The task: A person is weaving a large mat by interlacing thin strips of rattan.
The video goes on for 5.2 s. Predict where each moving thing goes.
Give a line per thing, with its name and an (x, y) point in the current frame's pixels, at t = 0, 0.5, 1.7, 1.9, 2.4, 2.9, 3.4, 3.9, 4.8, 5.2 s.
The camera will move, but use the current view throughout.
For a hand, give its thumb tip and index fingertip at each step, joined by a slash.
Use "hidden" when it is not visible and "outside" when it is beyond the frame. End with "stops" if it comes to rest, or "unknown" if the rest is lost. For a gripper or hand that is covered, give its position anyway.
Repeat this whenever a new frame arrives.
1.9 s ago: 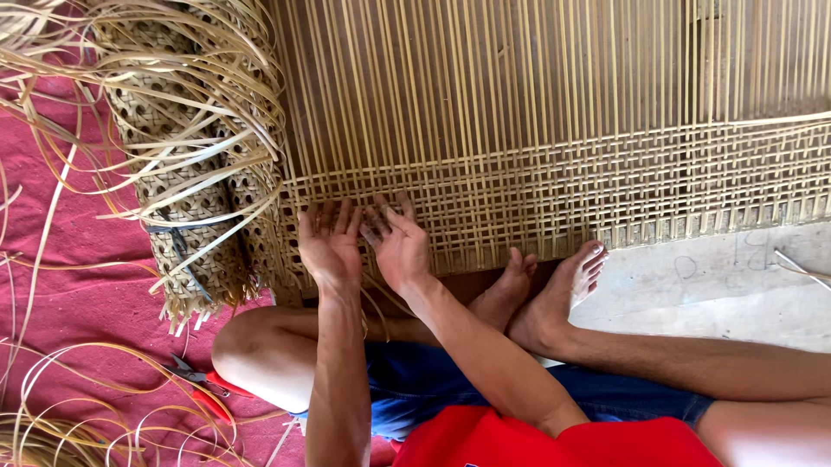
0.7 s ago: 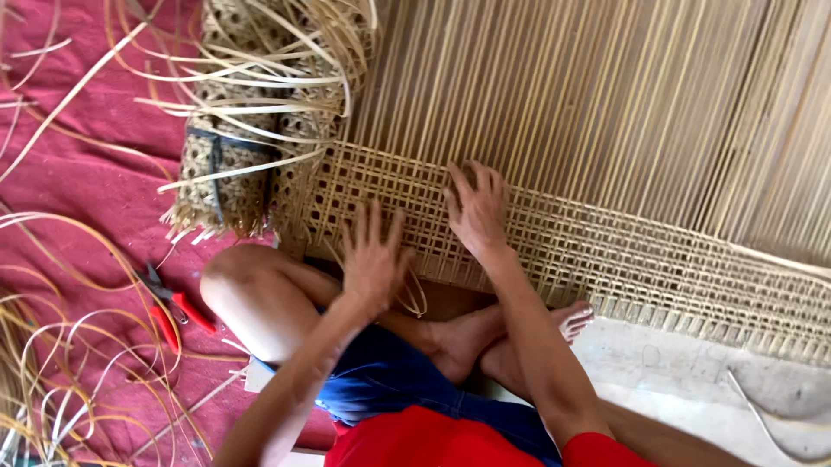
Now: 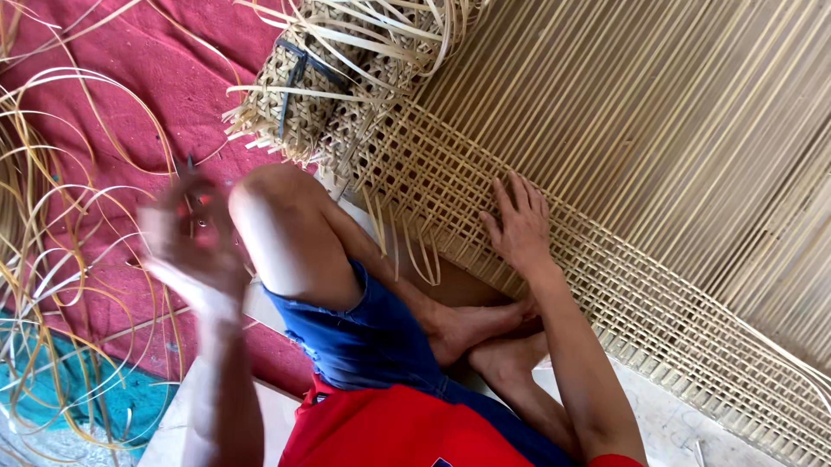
red-handled cutters: (195, 208) (196, 205) (496, 267) (490, 266) (471, 251) (452, 244) (440, 240) (435, 233) (437, 227) (431, 230)
bunch of short rattan ends: (400, 244) (400, 244) (412, 247) (410, 248) (400, 246) (390, 245) (388, 243) (384, 242) (382, 240) (379, 227)
left hand: (207, 196)/(204, 175) (228, 216)/(198, 193) (434, 244)/(443, 261) (440, 249)/(446, 254) (433, 251)/(437, 259) (415, 251)/(422, 259) (406, 249)/(413, 257) (395, 240)/(400, 244) (382, 262)/(385, 250) (387, 231)/(389, 237)
right hand: (482, 213)/(496, 179) (461, 211)/(458, 195) (483, 275)/(499, 284) (475, 268)/(493, 280) (457, 251)/(474, 274) (436, 245)/(453, 266) (425, 244)/(444, 261) (412, 236)/(434, 255) (420, 227)/(441, 244) (410, 231)/(432, 253)

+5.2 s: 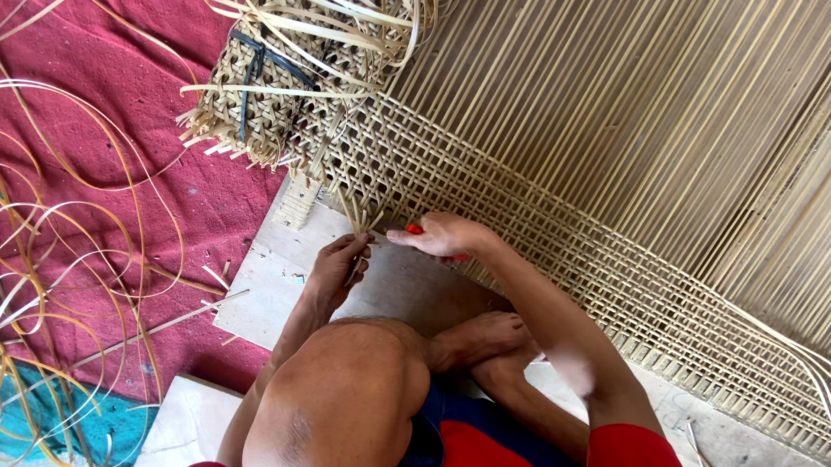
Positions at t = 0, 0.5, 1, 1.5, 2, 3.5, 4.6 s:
red-handled cutters: (413, 231) (407, 229) (395, 223) (379, 224) (309, 263) hidden (264, 222)
bunch of short rattan ends: (358, 228) (348, 233) (341, 236) (340, 248) (80, 196) hidden hidden
left hand: (368, 233)/(371, 239) (351, 241)/(359, 245) (341, 243)/(350, 247) (340, 255)/(347, 260) (151, 200)/(90, 204) (143, 197)/(105, 207) (143, 189)/(104, 199)
right hand: (390, 233)/(416, 254) (386, 229)/(403, 249) (379, 223)/(398, 242) (356, 223)/(381, 248) (318, 272)/(307, 256) (392, 60)/(390, 50) (312, 71)/(329, 67)

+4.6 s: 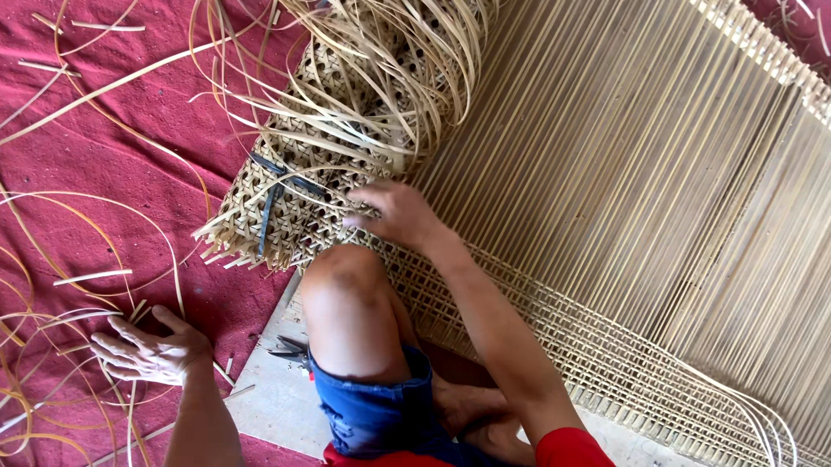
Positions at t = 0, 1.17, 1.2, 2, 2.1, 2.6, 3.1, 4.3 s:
long rattan weaving strip: (331, 201) (462, 218) (464, 217) (506, 240) (499, 257) (524, 248) (452, 273) (389, 189)
left hand: (154, 306)/(110, 318) (191, 312)/(155, 308) (188, 314)/(152, 310) (525, 275)/(526, 253) (520, 283)/(520, 272) (69, 199)/(73, 177) (420, 262)/(444, 266) (380, 200)/(378, 198)
right hand: (344, 217)/(351, 200) (555, 260)/(548, 258) (561, 261)/(553, 260) (597, 415)/(598, 424) (590, 401)/(554, 404) (741, 315)/(748, 312) (491, 270)/(484, 267) (409, 187)/(409, 182)

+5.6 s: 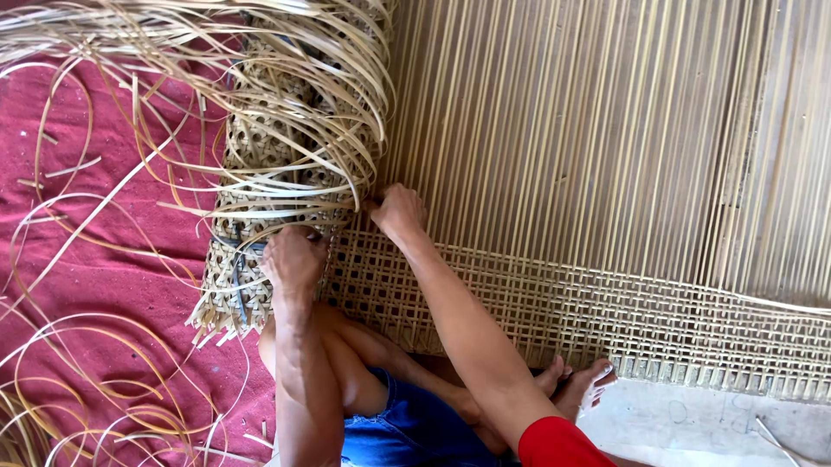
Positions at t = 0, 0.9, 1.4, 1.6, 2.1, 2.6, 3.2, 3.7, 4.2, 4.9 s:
long rattan weaving strip: (343, 218) (367, 217) (378, 217) (373, 217) (379, 217) (393, 215) (407, 215) (409, 215) (420, 217) (433, 220)
left hand: (324, 243)/(320, 238) (328, 234)/(325, 231) (335, 235)/(331, 231) (313, 234)/(307, 230) (310, 237)/(306, 234) (321, 235)/(314, 233) (329, 233)/(319, 230) (329, 233)/(315, 228) (332, 236)/(319, 227) (350, 234)/(338, 230)
right hand: (378, 207)/(383, 220) (403, 208)/(407, 220) (421, 205)/(426, 221) (416, 202)/(429, 220) (436, 204)/(440, 211) (450, 207)/(454, 210) (472, 208)/(472, 209) (479, 203)/(495, 200) (494, 203)/(508, 202) (514, 213)/(518, 210)

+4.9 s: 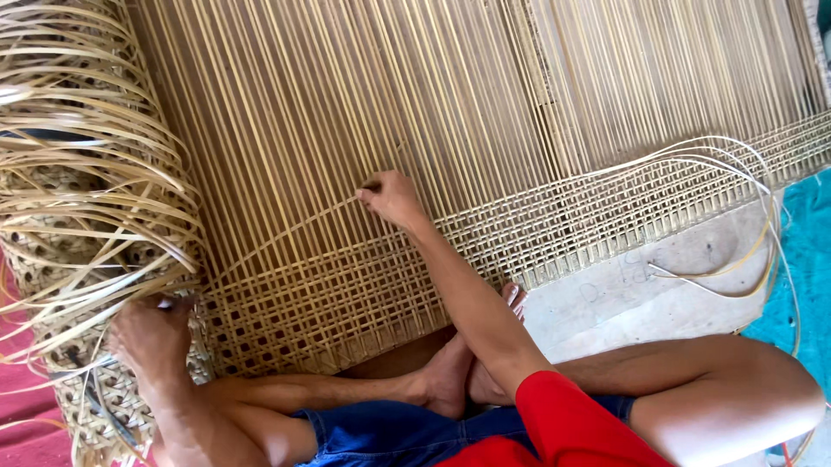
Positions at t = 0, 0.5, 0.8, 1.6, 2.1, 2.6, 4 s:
long rattan weaving strip: (279, 237) (280, 239) (286, 234) (296, 228) stops
left hand: (195, 292)/(180, 295) (185, 306)/(166, 305) (184, 300)/(161, 305) (202, 292)/(184, 294) (200, 293)/(184, 292) (203, 291)/(182, 291) (190, 293)/(181, 294)
right hand: (355, 194)/(361, 189) (366, 192)/(378, 187) (377, 186)/(387, 181) (426, 237)/(392, 222) (438, 231)/(408, 214) (412, 249)/(386, 226) (321, 271)/(317, 246)

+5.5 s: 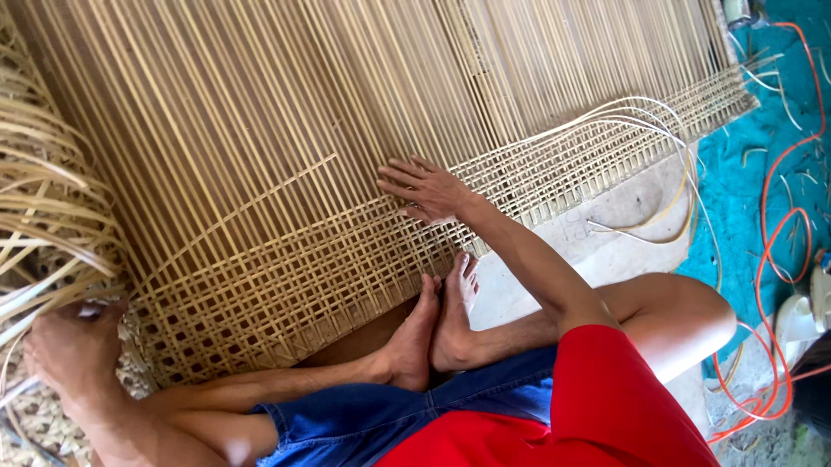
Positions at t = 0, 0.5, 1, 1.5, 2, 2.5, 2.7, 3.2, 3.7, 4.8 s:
long rattan weaving strip: (234, 214) (230, 212) (227, 210) (217, 214) (226, 205) (239, 211) (241, 210) (252, 203) (243, 202) (285, 190)
left hand: (124, 297)/(103, 301) (120, 292)/(96, 299) (108, 298)/(94, 299) (92, 311)/(72, 314) (109, 302)/(89, 310) (93, 330)/(66, 330) (91, 326)/(65, 329) (117, 296)/(98, 301) (76, 321)/(45, 330) (113, 304)/(91, 303)
right hand: (399, 213)/(377, 182) (389, 210)/(370, 178) (416, 177)/(415, 149) (312, 151)/(334, 156) (333, 155)/(335, 149) (341, 153)/(354, 144) (343, 151)/(357, 140) (367, 144)/(372, 142) (348, 145)/(362, 133) (422, 128)/(424, 130)

